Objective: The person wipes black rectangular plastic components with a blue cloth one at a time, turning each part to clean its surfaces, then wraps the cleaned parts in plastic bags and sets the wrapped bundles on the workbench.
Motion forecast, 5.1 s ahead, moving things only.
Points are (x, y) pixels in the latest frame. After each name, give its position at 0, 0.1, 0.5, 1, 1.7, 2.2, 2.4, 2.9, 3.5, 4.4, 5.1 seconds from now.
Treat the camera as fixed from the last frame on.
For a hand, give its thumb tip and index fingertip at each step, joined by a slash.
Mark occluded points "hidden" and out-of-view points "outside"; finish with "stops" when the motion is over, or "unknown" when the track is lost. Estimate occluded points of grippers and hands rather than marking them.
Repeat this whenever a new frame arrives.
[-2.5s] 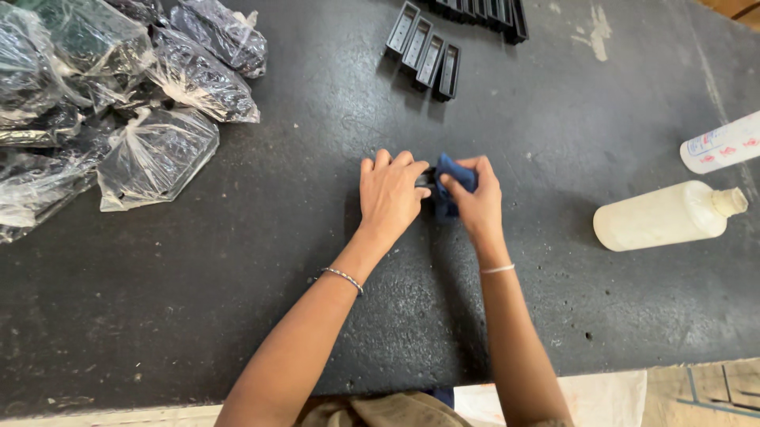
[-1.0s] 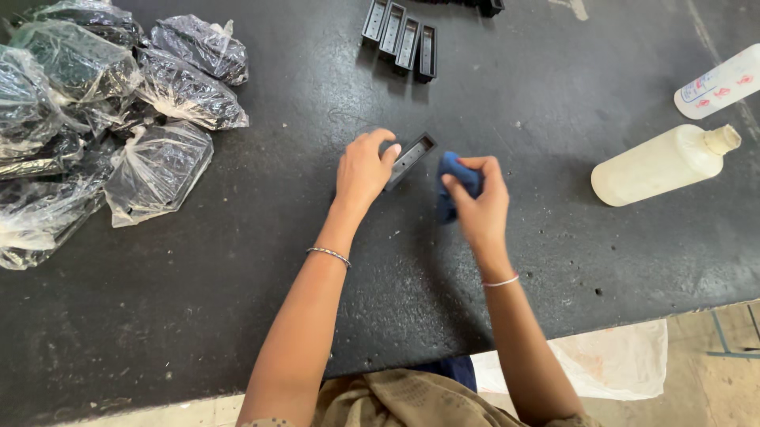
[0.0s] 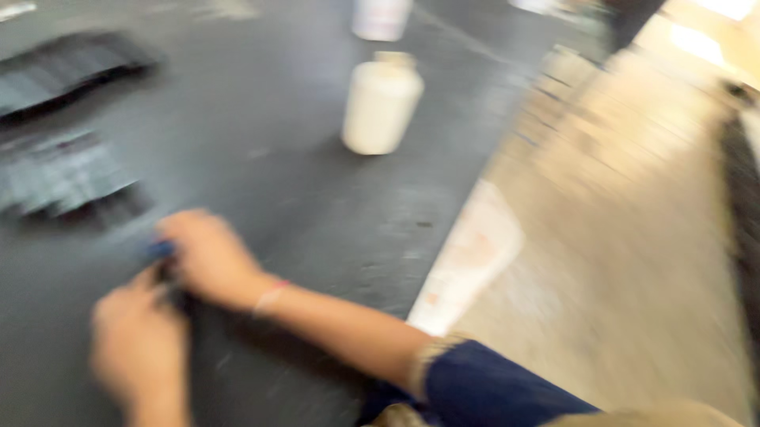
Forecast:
blue cloth: (160, 250) (146, 246) (164, 248) (201, 235) (202, 231) (221, 232) (255, 233) (225, 208) (221, 220) (213, 232) (209, 238)
black rectangular plastic part: (170, 279) (152, 283) (162, 291) (184, 270) (185, 265) (187, 261) (177, 266) (149, 276) (166, 271) (162, 276) (157, 271)
left hand: (150, 298)/(154, 279) (139, 304)/(147, 279) (138, 310)/(148, 286) (161, 288)/(165, 259) (162, 284)/(164, 257) (167, 280)/(167, 256) (161, 273)/(146, 258) (158, 294)/(117, 290) (135, 309)/(113, 282) (132, 307)/(109, 292) (130, 308)/(106, 288)
right hand: (175, 256)/(173, 246) (159, 253)/(157, 239) (168, 259)/(167, 236) (187, 237)/(192, 219) (191, 231)/(195, 213) (206, 234)/(212, 218) (238, 234)/(241, 219) (210, 205)/(218, 191) (210, 214)/(214, 203) (201, 220)/(204, 211) (198, 227)/(202, 218)

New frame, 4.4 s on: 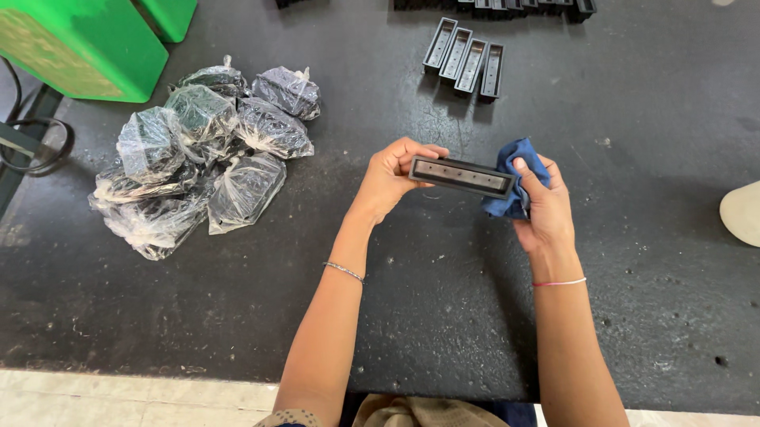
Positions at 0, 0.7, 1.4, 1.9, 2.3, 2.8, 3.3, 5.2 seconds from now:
blue cloth: (515, 177) (506, 178) (499, 180) (497, 181) (498, 183) (502, 179) (498, 179) hidden
right hand: (519, 162)/(525, 157) (508, 165)/(515, 160) (503, 165)/(507, 160) (502, 165)/(505, 161) (500, 167)/(506, 162) (505, 164)/(510, 158) (499, 163)/(505, 158) (504, 156)/(506, 158)

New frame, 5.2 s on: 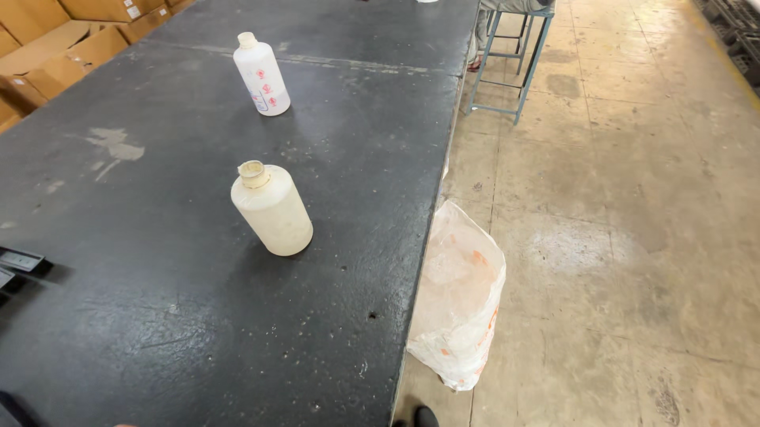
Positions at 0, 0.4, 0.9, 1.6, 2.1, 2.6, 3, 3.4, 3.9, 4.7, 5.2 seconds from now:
blue cloth: hidden hidden outside outside outside outside outside outside outside (189, 307) (183, 313)
group of four black rectangular plastic parts: (17, 267) (17, 267) (17, 267) (17, 267) (17, 267) (17, 267) (17, 267) outside outside (21, 309) (12, 317)
right hand: outside/(109, 424) outside/(105, 420) outside outside outside/(254, 410) outside outside outside outside/(111, 422) (203, 300)/(207, 284) (197, 311)/(202, 294)

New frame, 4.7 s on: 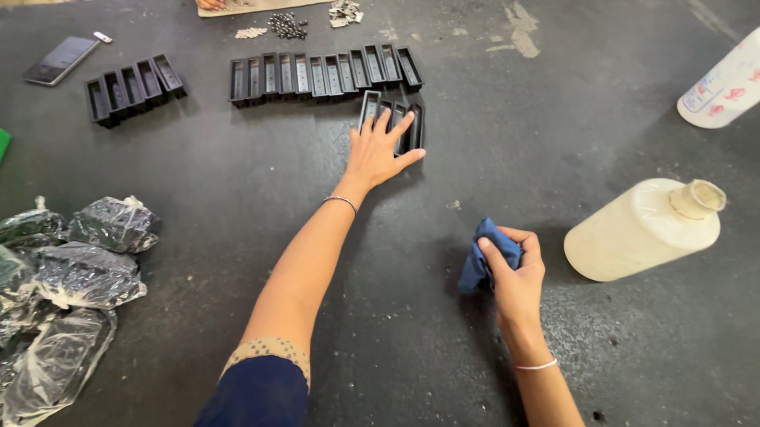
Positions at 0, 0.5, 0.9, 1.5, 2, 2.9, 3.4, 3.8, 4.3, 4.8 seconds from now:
blue cloth: (488, 254) (485, 258) (479, 260) (490, 286) (487, 282) (485, 260) (534, 295) (537, 288) (566, 315) (566, 315)
group of four black rectangular plastic parts: (392, 123) (381, 122) (404, 125) (452, 69) (439, 56) stops
clear plastic bag of black parts: hidden hidden hidden hidden hidden outside (93, 281) (178, 277) (289, 272) (284, 282)
left hand: (421, 156)/(411, 115) (411, 159)/(402, 122) (421, 166)/(423, 128) (484, 89)/(470, 56) (482, 85)/(457, 33) (35, 294)/(18, 268) unknown
right hand: (480, 241)/(492, 231) (471, 245)/(483, 236) (463, 250)/(476, 239) (481, 283)/(496, 268) (483, 280)/(496, 266) (489, 241)/(503, 233) (526, 289)/(541, 274) (519, 277)/(542, 250) (374, 276)/(381, 255) (315, 284)/(327, 246)

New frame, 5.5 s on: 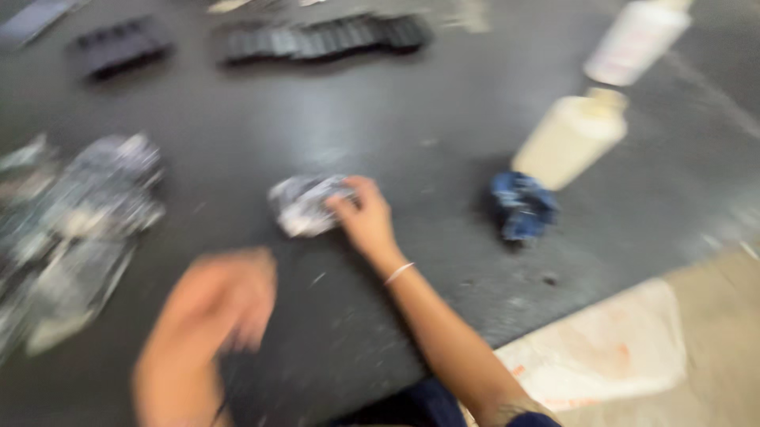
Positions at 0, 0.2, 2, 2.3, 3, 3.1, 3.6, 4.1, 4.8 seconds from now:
clear plastic bag of black parts: (311, 204) (304, 203) (323, 205) (322, 204) (315, 202) (314, 199) (292, 215) (306, 216) (308, 221)
left hand: (276, 240)/(282, 255) (320, 214)/(320, 225) unknown
right hand: (332, 201)/(346, 182) (324, 201)/(341, 181) (315, 194)/(321, 173) (312, 195)/(320, 171) (307, 194)/(323, 176) (309, 194)/(327, 176) (312, 229)/(318, 198) (333, 213)/(333, 188) (357, 193)/(362, 172)

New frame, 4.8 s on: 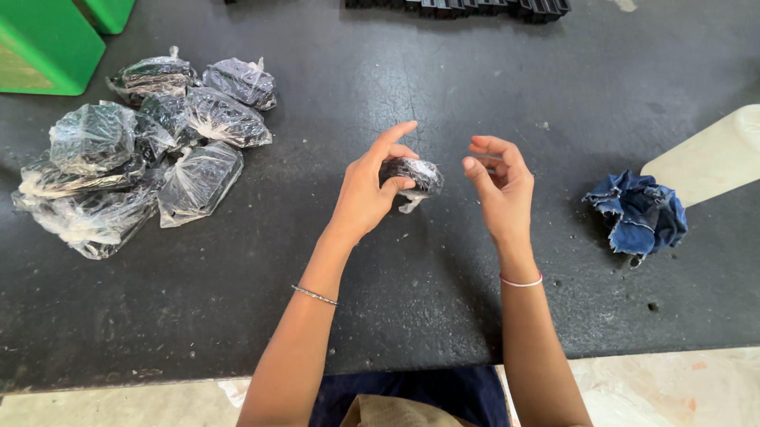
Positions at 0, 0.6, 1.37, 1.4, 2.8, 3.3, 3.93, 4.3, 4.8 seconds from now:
clear plastic bag of black parts: (411, 178) (417, 182) (416, 173) (415, 171) (406, 178) (390, 147) (377, 143) (387, 166) (384, 169)
left hand: (408, 182)/(412, 124) (416, 190)/(420, 132) (412, 185)/(397, 159) (407, 184)/(393, 159) (371, 182)/(384, 164) (375, 161)/(363, 142) (374, 156)/(372, 173) (373, 161)/(379, 137) (381, 168)/(384, 153)
right hand: (464, 160)/(475, 140) (457, 165)/(454, 163) outside outside (700, 311)/(700, 288) (459, 171)/(458, 156) (400, 154)/(409, 128) (395, 166)/(398, 144) (401, 166)/(398, 153)

